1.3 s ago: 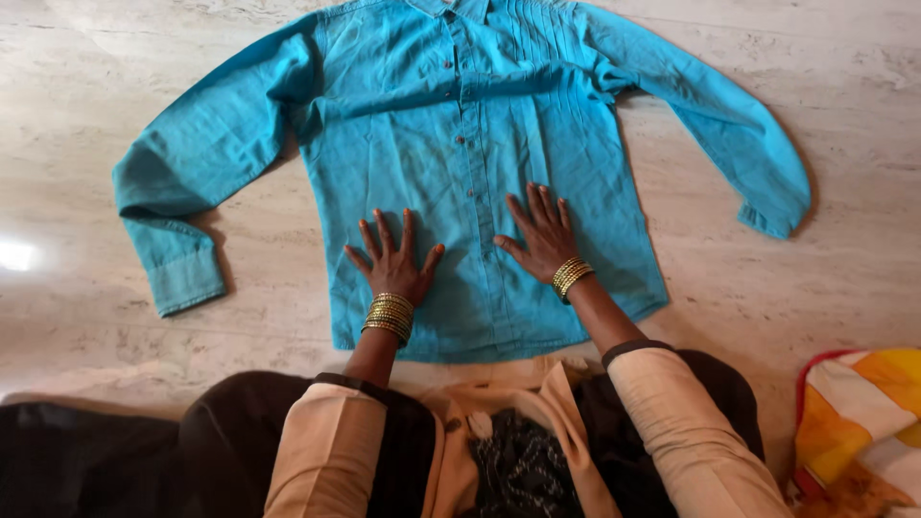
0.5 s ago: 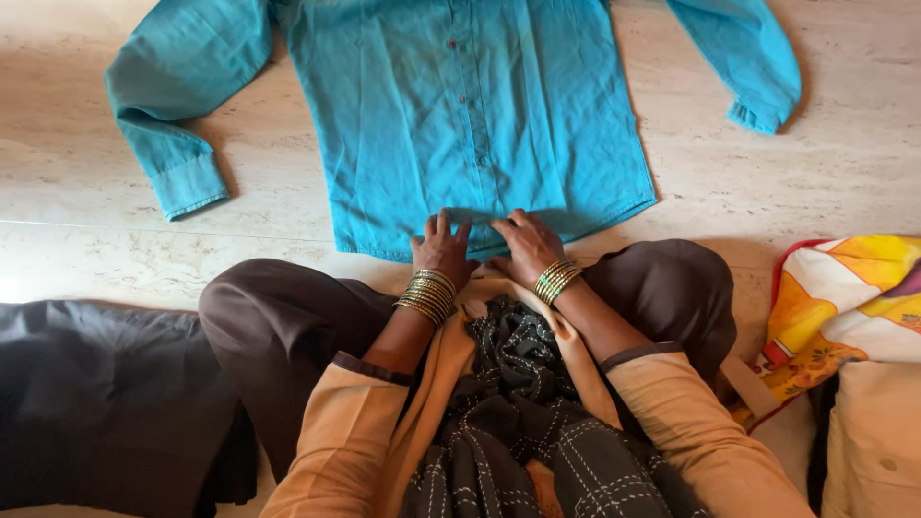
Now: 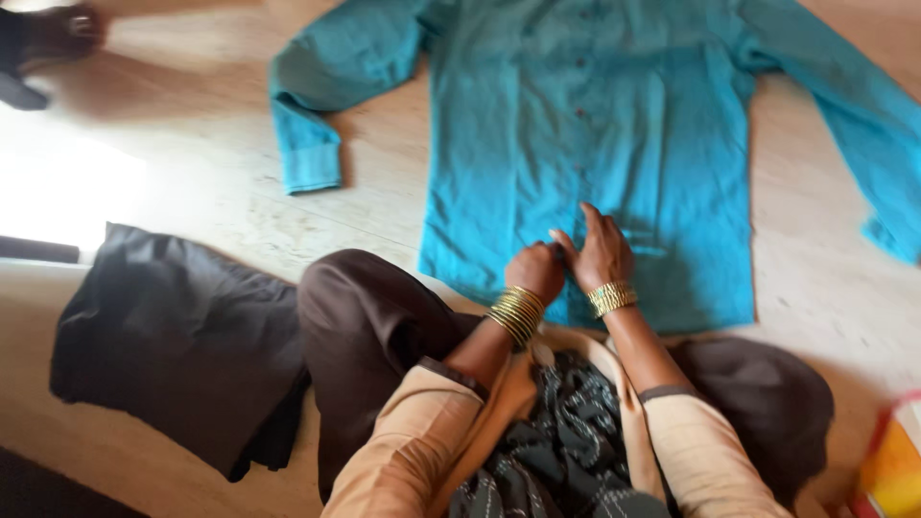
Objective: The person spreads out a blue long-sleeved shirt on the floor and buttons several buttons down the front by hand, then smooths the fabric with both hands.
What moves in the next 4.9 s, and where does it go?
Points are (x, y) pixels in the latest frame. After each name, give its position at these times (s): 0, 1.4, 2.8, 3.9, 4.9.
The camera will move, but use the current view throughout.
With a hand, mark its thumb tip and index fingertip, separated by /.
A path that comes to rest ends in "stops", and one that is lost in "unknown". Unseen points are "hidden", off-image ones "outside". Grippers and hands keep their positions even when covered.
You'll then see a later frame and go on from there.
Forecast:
blue long-sleeved shirt: (583, 94) (591, 98) (589, 95) (587, 123) (592, 131)
left hand: (559, 257)/(556, 253) (579, 224)/(575, 221) (582, 237)/(572, 231) (567, 205)/(568, 198) (580, 206)/(582, 202)
right hand: (557, 233)/(585, 204) (593, 222)/(599, 218) (611, 203)/(612, 197) (602, 211)/(603, 211) (597, 207)/(595, 203)

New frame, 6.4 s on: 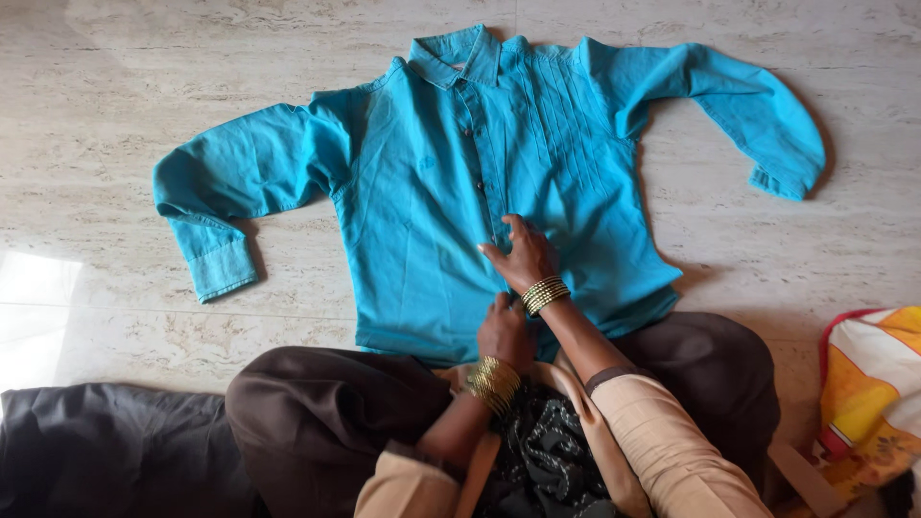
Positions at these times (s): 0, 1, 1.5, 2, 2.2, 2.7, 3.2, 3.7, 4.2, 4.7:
blue long-sleeved shirt: (489, 216) (476, 203) (480, 216) (479, 215) (479, 215) (480, 214) (506, 237) (500, 241) (493, 242) (492, 243)
left hand: (536, 320)/(519, 304) (477, 226)/(471, 227) (478, 225)/(472, 226) (477, 226)/(476, 223) (478, 227)/(477, 224) (483, 230)/(475, 218) (505, 253)/(497, 254) (471, 216)/(471, 213) (485, 218)/(481, 220) (482, 219)/(481, 218)
right hand: (489, 244)/(506, 224) (499, 227)/(503, 233) (499, 233)/(499, 234) (488, 225)/(493, 229) (493, 224)/(489, 227) (497, 218)/(493, 221) (496, 216)/(504, 205) (507, 211)/(506, 214) (495, 217)/(497, 218) (492, 219)/(489, 216)

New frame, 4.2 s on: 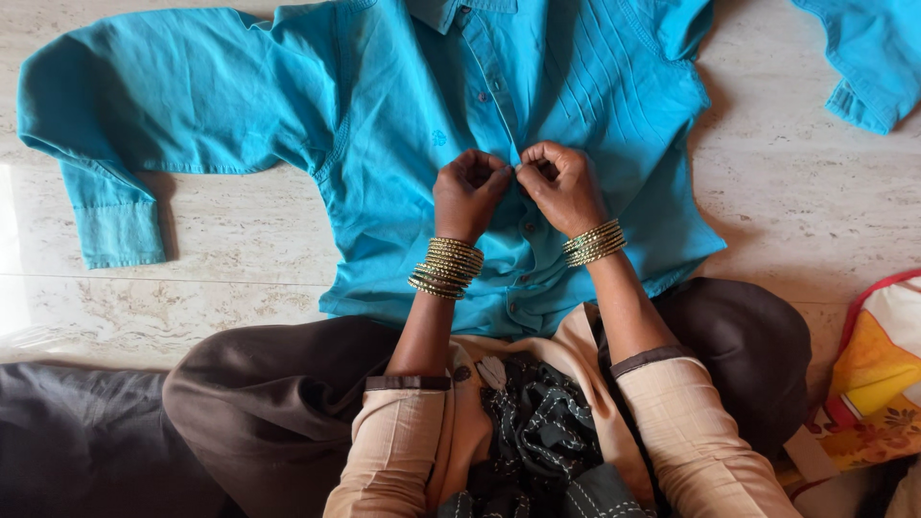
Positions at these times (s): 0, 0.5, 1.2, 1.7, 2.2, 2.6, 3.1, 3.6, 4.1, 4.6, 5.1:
blue long-sleeved shirt: (515, 199) (513, 200) (520, 204) (529, 214) (520, 222) (520, 224) (522, 224) (517, 225) (524, 209) (520, 94) (511, 94)
left hand: (507, 169)/(501, 170) (501, 169)/(500, 167) (513, 188)/(503, 181) (505, 170)/(508, 163) (509, 167)/(504, 166) (510, 165)/(508, 159) (505, 164)/(501, 151) (498, 165)/(491, 150) (414, 146)/(378, 127) (418, 61)/(351, 18) (457, 143)/(393, 117)
right hand: (519, 168)/(521, 168) (516, 171)/(512, 167) (523, 153)/(525, 146) (528, 162)/(531, 155) (526, 174)/(531, 167) (520, 167)/(526, 166) (519, 168)/(519, 164) (519, 169)/(519, 163) (572, 113)/(619, 80) (635, 22)/outside (626, 95)/(684, 49)

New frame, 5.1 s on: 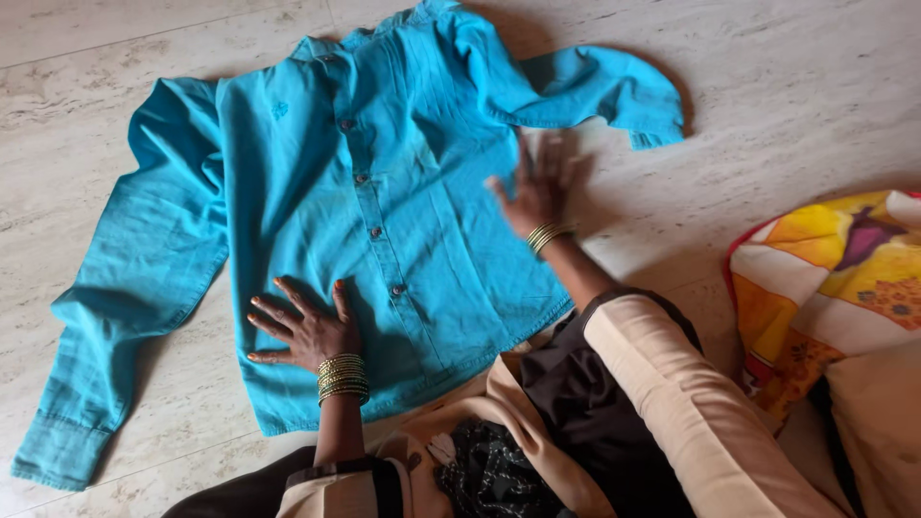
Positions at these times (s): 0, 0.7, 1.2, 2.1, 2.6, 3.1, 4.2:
blue long-sleeved shirt: (374, 223) (374, 214) (372, 231) (390, 265) (403, 256) (402, 265) (385, 261)
left hand: (338, 281)/(274, 277) (386, 340)/(314, 328) (397, 360)/(321, 337) (394, 381)/(339, 348) (410, 372)/(360, 348) (356, 302)/(294, 283) (276, 253)/(208, 241)
right hand: (474, 191)/(506, 142) (470, 292)/(480, 241) (468, 308)/(472, 269) (472, 285)/(479, 253) (481, 285)/(486, 263) (471, 270)/(481, 225) (428, 196)/(447, 144)

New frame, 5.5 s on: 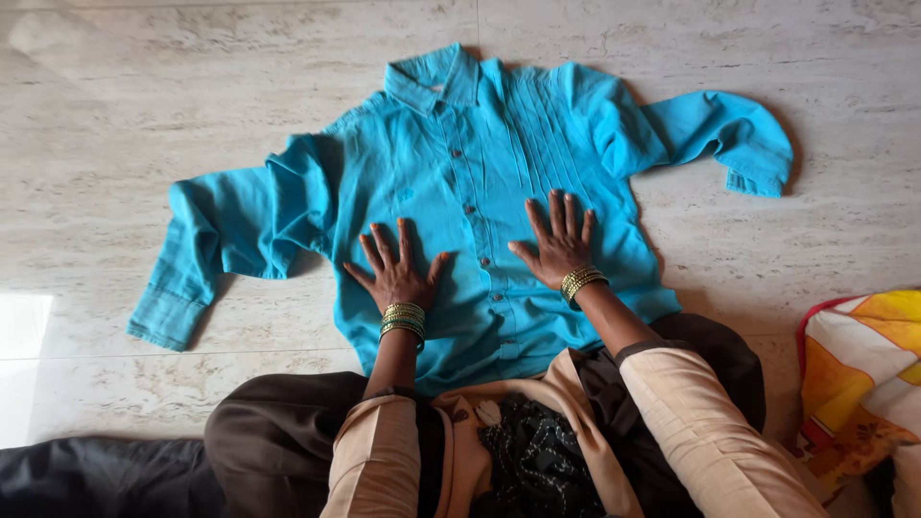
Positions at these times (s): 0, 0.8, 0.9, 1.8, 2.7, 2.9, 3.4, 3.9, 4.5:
blue long-sleeved shirt: (482, 252) (496, 281) (493, 282) (471, 278) (482, 276) (467, 270) (471, 252) (467, 231) (473, 225)
left hand: (448, 254)/(399, 217) (467, 257)/(429, 222) (469, 255)/(431, 220) (455, 243)/(413, 207) (385, 194)/(339, 168) (421, 196)/(372, 161) (420, 178)/(364, 143) (419, 140)/(361, 102) (415, 134)/(371, 99)
right hand: (512, 245)/(531, 198) (488, 254)/(504, 197) (484, 252)/(502, 195) (469, 231)/(487, 179) (529, 168)/(559, 126) (478, 184)/(499, 137) (478, 158)/(499, 104) unknown

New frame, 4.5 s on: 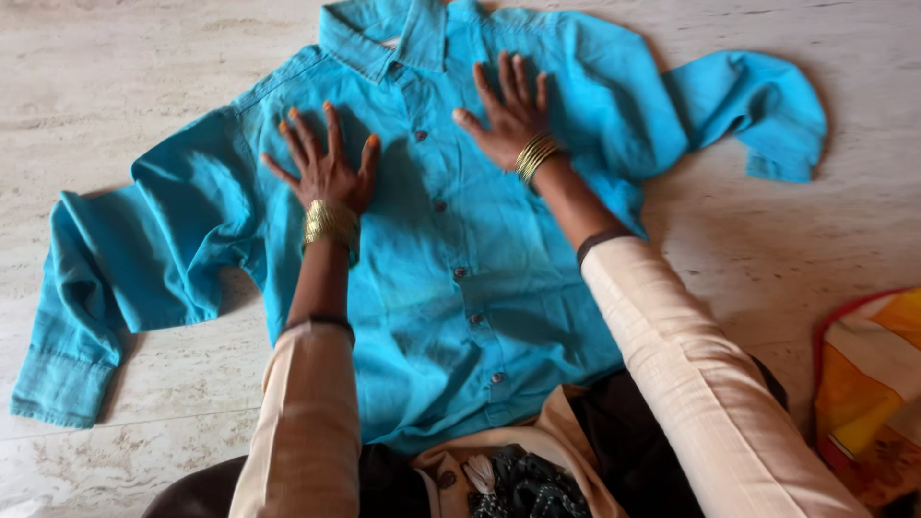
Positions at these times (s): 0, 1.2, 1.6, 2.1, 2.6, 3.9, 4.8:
blue long-sleeved shirt: (453, 248) (450, 184) (435, 204) (435, 204) (435, 204) (435, 204) (451, 181)
left hand: (379, 142)/(326, 104) (377, 137)/(315, 94) (392, 201)/(346, 162) (410, 226)/(365, 194) (361, 297)/(294, 281) (408, 230)/(358, 192) (420, 271)/(366, 242)
right hand: (450, 124)/(472, 65) (475, 134)/(497, 69) (419, 234)/(431, 170) (521, 208)/(559, 153) (523, 229)/(560, 185) (493, 207)/(510, 158) (512, 233)/(531, 182)

